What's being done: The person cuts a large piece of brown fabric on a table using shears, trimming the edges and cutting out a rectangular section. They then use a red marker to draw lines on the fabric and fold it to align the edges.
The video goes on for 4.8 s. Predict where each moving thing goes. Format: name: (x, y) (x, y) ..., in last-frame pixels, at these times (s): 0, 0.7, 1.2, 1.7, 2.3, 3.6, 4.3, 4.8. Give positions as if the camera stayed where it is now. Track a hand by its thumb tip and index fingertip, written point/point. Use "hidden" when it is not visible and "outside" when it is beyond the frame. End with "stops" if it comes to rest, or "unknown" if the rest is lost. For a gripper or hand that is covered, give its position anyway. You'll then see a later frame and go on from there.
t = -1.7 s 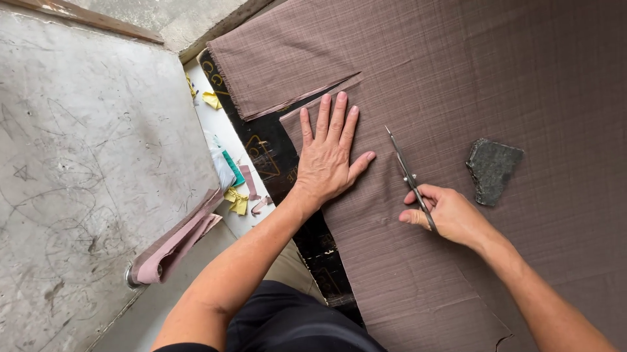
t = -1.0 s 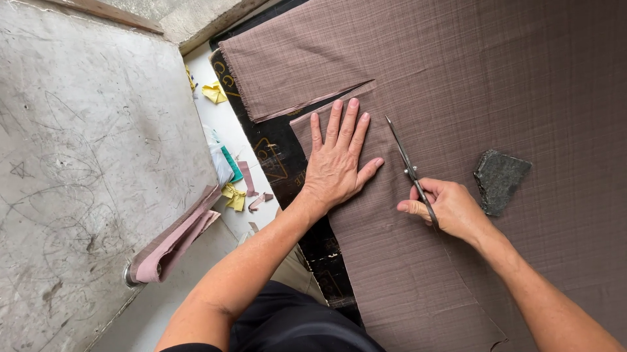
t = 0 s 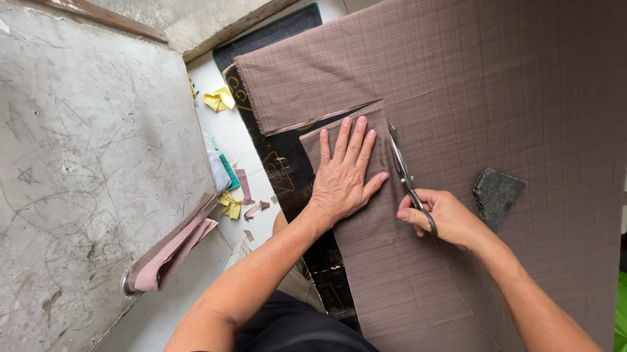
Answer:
metal tailor's shears: (407, 182) (396, 163) (407, 168) (429, 149) (430, 164) (449, 132) (454, 108) (484, 239)
brown fabric trouser panel: (407, 274) (401, 275) (404, 279) (398, 276) (393, 261) (400, 250) (405, 243) (393, 235)
left hand: (388, 177)/(374, 132) (386, 177)/(372, 132) (384, 180)/(371, 135) (384, 182)/(370, 137) (381, 185)/(369, 140) (361, 134)/(362, 127) (365, 133)/(366, 129) (353, 147)/(370, 109)
right hand: (397, 212)/(400, 211) (378, 188)/(387, 194) (395, 194)/(399, 198) (419, 188)/(456, 185) (415, 204)/(442, 191) (451, 170)/(472, 168) (468, 146)/(490, 125) unknown

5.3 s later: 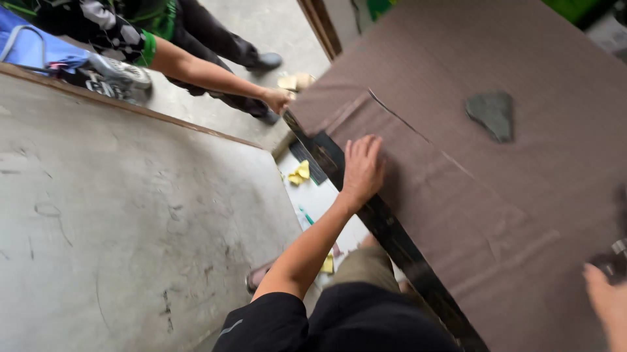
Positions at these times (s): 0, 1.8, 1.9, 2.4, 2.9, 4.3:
metal tailor's shears: (615, 256) outside stops
brown fabric trouser panel: (460, 220) (567, 309) (565, 306) (537, 309) (559, 336) outside
left hand: (384, 164)/(380, 140) outside outside/(495, 351) outside/(484, 345) outside/(488, 350) outside

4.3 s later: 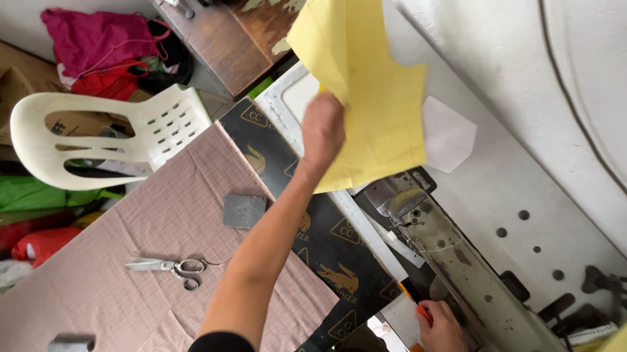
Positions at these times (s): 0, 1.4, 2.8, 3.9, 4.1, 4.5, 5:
red tailor's chalk: (423, 313) (419, 315) (257, 346) (259, 348) outside outside (310, 350)
yellow paper pattern: (362, 88) (384, 123) (384, 180) stops
brown fabric trouser panel: (265, 318) (265, 318) (265, 318) (265, 318) (265, 318) outside outside
left hand: (339, 108)/(343, 118) (373, 154)/(364, 116) outside/(233, 341) outside/(234, 336) outside/(232, 339) outside outside
right hand: (420, 313)/(420, 305) (417, 316)/(416, 310) outside outside outside outside outside

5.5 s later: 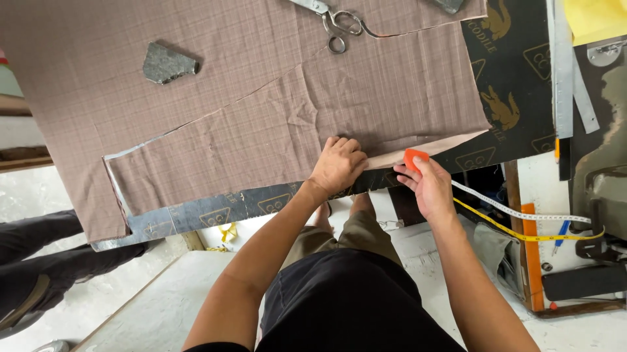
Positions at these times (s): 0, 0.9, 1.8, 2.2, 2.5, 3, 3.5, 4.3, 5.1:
red tailor's chalk: (415, 159) (382, 167) (352, 162) (362, 188) (487, 143) (496, 125) (496, 125) (496, 125) (492, 120)
yellow pencil: (557, 149) (557, 149) (557, 149) (557, 149) (557, 149) (556, 146) (433, 165) (370, 153) (487, 133)
brown fabric trouser panel: (304, 122) (269, 121) (275, 112) stops
light pink fabric trouser panel: (431, 148) (431, 148) (431, 148) (431, 148) (431, 148) (431, 148) (431, 148) (431, 148) (397, 116)
left hand: (366, 163)/(362, 160) (323, 104)/(328, 85) (343, 175)/(349, 131) (340, 177)/(345, 132) (309, 184)/(300, 159) (319, 175)/(314, 157) (352, 163)/(359, 133) (352, 165)/(360, 131) (355, 173)/(348, 161)
right hand: (415, 157)/(412, 157) (380, 171)/(379, 181) (348, 162)/(356, 168) (365, 189)/(381, 200) (486, 142)/(479, 164) (557, 159)/(556, 153) (427, 166)/(430, 161) (367, 156)/(364, 155) (498, 125)/(490, 129)

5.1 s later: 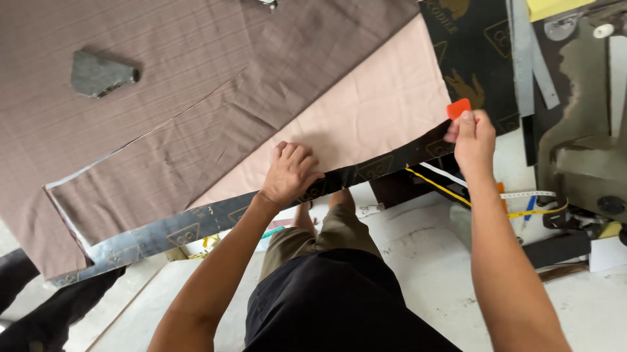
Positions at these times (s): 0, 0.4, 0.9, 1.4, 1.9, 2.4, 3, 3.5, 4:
red tailor's chalk: (458, 109) (502, 106) (513, 108) stops
yellow pencil: (455, 123) (516, 106) (434, 130) (354, 153) (337, 159) (340, 155) (374, 162) (498, 126) (466, 52)
light pink fabric trouser panel: (362, 112) (371, 113) (358, 106) (315, 82) (315, 82) (315, 82) (315, 82) (315, 82) (305, 92)
left hand: (325, 175)/(316, 163) (324, 162)/(319, 166) (316, 148)/(310, 150) (318, 161)/(320, 141) (324, 176)/(331, 138) (325, 170)/(331, 138) (323, 173)/(325, 139) (299, 145)/(294, 125) (362, 66)/(359, 67)
right hand: (464, 114)/(457, 118) (489, 107)/(509, 92) (395, 164)/(386, 163) (349, 151)/(342, 149) (329, 158)/(324, 158) (333, 155)/(327, 153) (370, 164)/(364, 164) (493, 114)/(498, 137) (458, 102)/(451, 103)

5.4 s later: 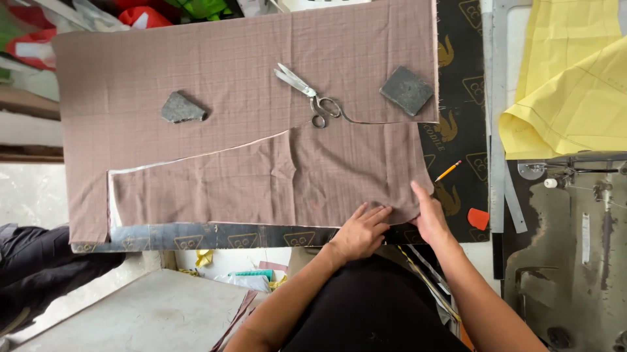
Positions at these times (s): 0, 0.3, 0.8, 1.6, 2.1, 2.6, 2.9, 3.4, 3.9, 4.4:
brown fabric trouser panel: (284, 176) (293, 187) (295, 172) (200, 181) (249, 187) (260, 189) (256, 193) (309, 178) (407, 143) (531, 97)
light pink fabric trouser panel: (216, 153) (216, 153) (216, 153) (216, 153) (216, 153) (216, 153) (216, 153) (216, 153) (308, 185) (278, 189)
left hand: (383, 236)/(387, 224) (343, 223)/(341, 226) (183, 190)/(201, 188) (23, 222)/(37, 217) (272, 212)/(264, 195) (191, 196)/(187, 198) (190, 193)/(191, 194) (268, 187)/(270, 179) (194, 203)/(188, 200) (377, 200)/(374, 197)
right hand: (412, 175)/(415, 185) (406, 193)/(413, 186) unknown

